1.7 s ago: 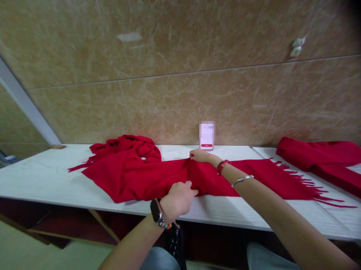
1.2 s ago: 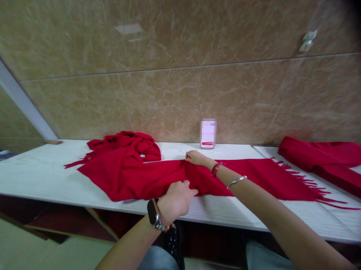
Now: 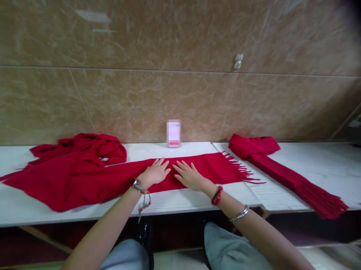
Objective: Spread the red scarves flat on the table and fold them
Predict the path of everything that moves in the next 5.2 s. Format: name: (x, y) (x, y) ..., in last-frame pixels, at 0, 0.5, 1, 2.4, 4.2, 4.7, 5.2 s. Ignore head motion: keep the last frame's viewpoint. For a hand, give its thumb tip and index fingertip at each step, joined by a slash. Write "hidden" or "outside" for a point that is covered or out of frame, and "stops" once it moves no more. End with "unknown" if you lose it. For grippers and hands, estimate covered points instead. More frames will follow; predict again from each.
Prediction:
red fringed scarf: (133, 171) (129, 175) (131, 174) (130, 174) (144, 176) (150, 177) (152, 175)
right hand: (176, 177)/(173, 166) (200, 165)/(200, 158) (204, 163)/(200, 157) (213, 164)/(209, 160) (202, 176)/(196, 166) (183, 182)/(177, 176) (168, 186)/(163, 180)

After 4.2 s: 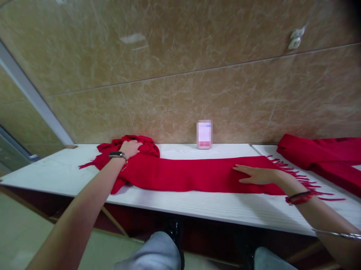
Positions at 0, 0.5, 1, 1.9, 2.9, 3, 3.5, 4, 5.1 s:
red fringed scarf: (176, 174) (182, 175) (185, 174) (178, 174) (179, 176) (180, 177) (180, 177) (183, 177) (189, 178)
right hand: (240, 182)/(231, 169) (217, 185)/(209, 177) (202, 187)/(195, 180) (192, 186)/(190, 189) (193, 189)/(190, 192) (193, 191)/(191, 195) (193, 199)/(184, 190) (195, 188)/(189, 173) (237, 173)/(233, 166)

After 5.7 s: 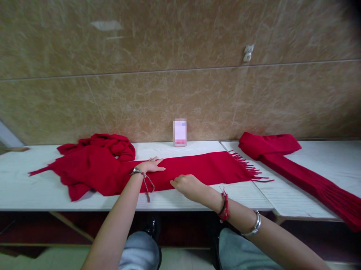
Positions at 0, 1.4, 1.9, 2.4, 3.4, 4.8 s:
red fringed scarf: (159, 176) (163, 170) (174, 159) (172, 161) (168, 161) (164, 161)
left hand: (165, 170)/(163, 160) (173, 152)/(172, 154) (211, 128)/(211, 129) (224, 148)/(223, 150) (204, 163)/(209, 164) (199, 166)/(204, 167)
right hand: (180, 185)/(174, 186) (182, 181)/(180, 182) (234, 152)/(223, 143) (255, 170)/(242, 164) (249, 168)/(239, 166) (246, 168)/(237, 167)

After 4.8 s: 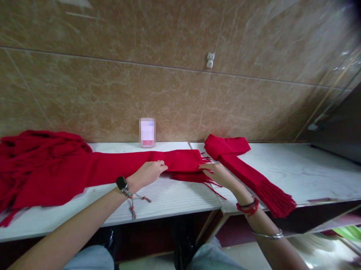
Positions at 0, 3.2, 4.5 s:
left hand: (160, 170)/(166, 171) (170, 164)/(171, 157) (111, 175)/(111, 165)
right hand: (204, 171)/(196, 170) (183, 166)/(189, 158) (129, 179)/(133, 166)

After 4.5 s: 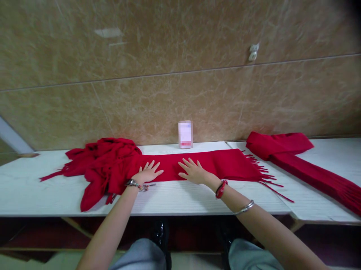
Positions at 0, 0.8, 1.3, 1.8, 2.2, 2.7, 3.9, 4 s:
red fringed scarf: (169, 167) (171, 166) (173, 164) (173, 163) (175, 162) (177, 162) stops
left hand: (163, 171)/(160, 163) (159, 177)/(171, 173) (157, 171)/(171, 166) (163, 169)/(171, 166) (172, 168)/(175, 165) (173, 167)/(175, 166) (184, 169)/(185, 169) (184, 171)/(186, 173)
right hand: (180, 175)/(179, 164) (190, 180)/(182, 169) (196, 173)/(178, 164) (190, 173)/(181, 163) (190, 165)/(186, 162) (197, 164)/(194, 164) (207, 167)/(204, 167) (209, 169)/(205, 170)

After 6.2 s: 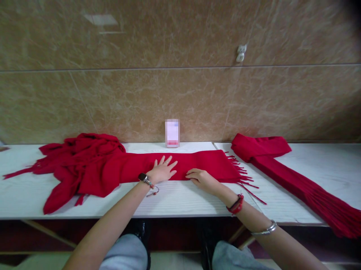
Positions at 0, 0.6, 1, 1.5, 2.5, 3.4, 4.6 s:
left hand: (176, 171)/(177, 164) (181, 169)/(187, 164) (186, 164)/(189, 158) (170, 160)/(173, 153) (149, 167)/(148, 160) unknown
right hand: (192, 178)/(184, 179) (192, 179)/(184, 179) (192, 179)/(184, 179) (192, 179)/(184, 179) (164, 176)/(166, 167) (158, 177)/(162, 165) (195, 167)/(194, 157)

